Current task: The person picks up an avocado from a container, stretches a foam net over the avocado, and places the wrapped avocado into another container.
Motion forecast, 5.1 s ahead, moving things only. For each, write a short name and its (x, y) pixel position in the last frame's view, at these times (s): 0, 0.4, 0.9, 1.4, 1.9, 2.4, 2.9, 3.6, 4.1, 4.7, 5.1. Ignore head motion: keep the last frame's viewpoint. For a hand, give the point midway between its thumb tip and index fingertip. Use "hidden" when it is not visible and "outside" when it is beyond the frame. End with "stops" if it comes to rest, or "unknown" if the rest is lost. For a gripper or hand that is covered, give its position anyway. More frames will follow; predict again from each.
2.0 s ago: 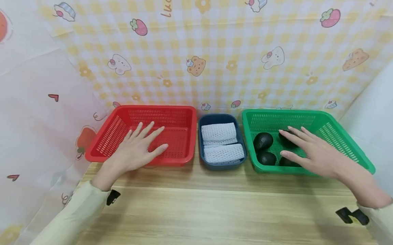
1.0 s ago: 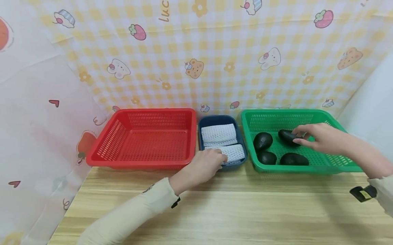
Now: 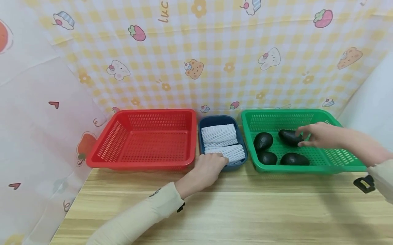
dark avocado: (294, 160) (294, 160) (292, 159) (291, 159) (292, 157) (292, 147) (285, 147) (274, 150) (268, 157) (262, 169) (254, 182)
right hand: (296, 143) (291, 156) (289, 159) (290, 161) (290, 158) (288, 148) (281, 148) (268, 152) (262, 158) (255, 171) (247, 184)

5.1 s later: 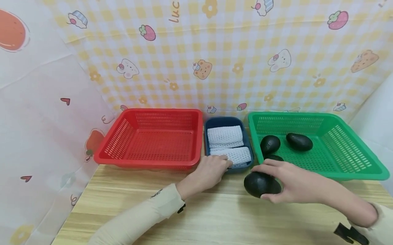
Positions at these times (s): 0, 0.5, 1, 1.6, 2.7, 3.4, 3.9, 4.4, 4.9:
dark avocado: (261, 185) (250, 200) (244, 198) (239, 196) stops
left hand: (227, 169) (226, 170) (226, 170) (226, 169) (233, 155) (229, 155) (231, 153) (227, 152) (224, 149)
right hand: (254, 187) (244, 202) (238, 200) (233, 197) (232, 198) (233, 196) (234, 195) (241, 178) (253, 156)

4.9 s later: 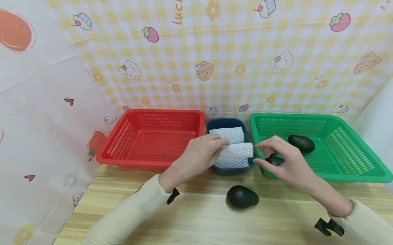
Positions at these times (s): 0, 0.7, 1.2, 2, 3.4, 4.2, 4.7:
dark avocado: (242, 197) (242, 197) (242, 197) (242, 197) (242, 197) (242, 196) (254, 175)
white foam net sleeve: (233, 151) (233, 144) (235, 148) (225, 146) stops
left hand: (226, 150) (224, 145) (217, 143) (200, 138) (199, 139) stops
right hand: (255, 157) (251, 154) (255, 157) (245, 162) (238, 194) (238, 197) (250, 177)

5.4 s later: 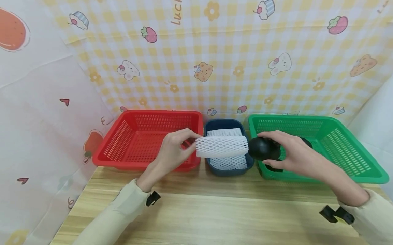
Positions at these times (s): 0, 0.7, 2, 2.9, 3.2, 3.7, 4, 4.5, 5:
dark avocado: (263, 148) (258, 150) (252, 152) (249, 152) (247, 151) (246, 151) (244, 151) stops
left hand: (199, 143) (199, 142) (204, 143) (232, 154) (233, 154) (234, 154) (234, 154) (237, 154) (238, 154)
right hand: (259, 151) (252, 148) (241, 154) (240, 152) (241, 149) (246, 154) stops

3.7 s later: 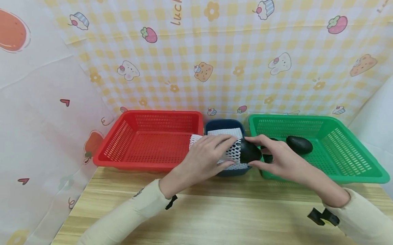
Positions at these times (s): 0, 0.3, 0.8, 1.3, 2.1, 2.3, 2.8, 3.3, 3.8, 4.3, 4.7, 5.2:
dark avocado: (246, 151) (244, 151) (242, 151) (241, 150) (239, 150) (239, 152) (234, 151) (231, 150) (230, 149) stops
right hand: (247, 153) (245, 153) (244, 153) (244, 153) (246, 154) (247, 156) (242, 155) (242, 152) (242, 152) (240, 152) (242, 148) (231, 148)

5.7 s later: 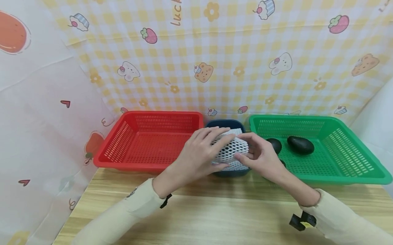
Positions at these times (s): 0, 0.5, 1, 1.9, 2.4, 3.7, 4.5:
dark avocado: (228, 150) (221, 151) (212, 150) (175, 139) (159, 137) (155, 146) (157, 151)
white foam net sleeve: (229, 150) (223, 151) (214, 150) (177, 139) (162, 137) (158, 146) (159, 151)
left hand: (231, 153) (220, 155) (210, 153) (175, 141) (160, 138) (154, 147) (160, 149)
right hand: (234, 148) (231, 152) (240, 154) (268, 176) stops

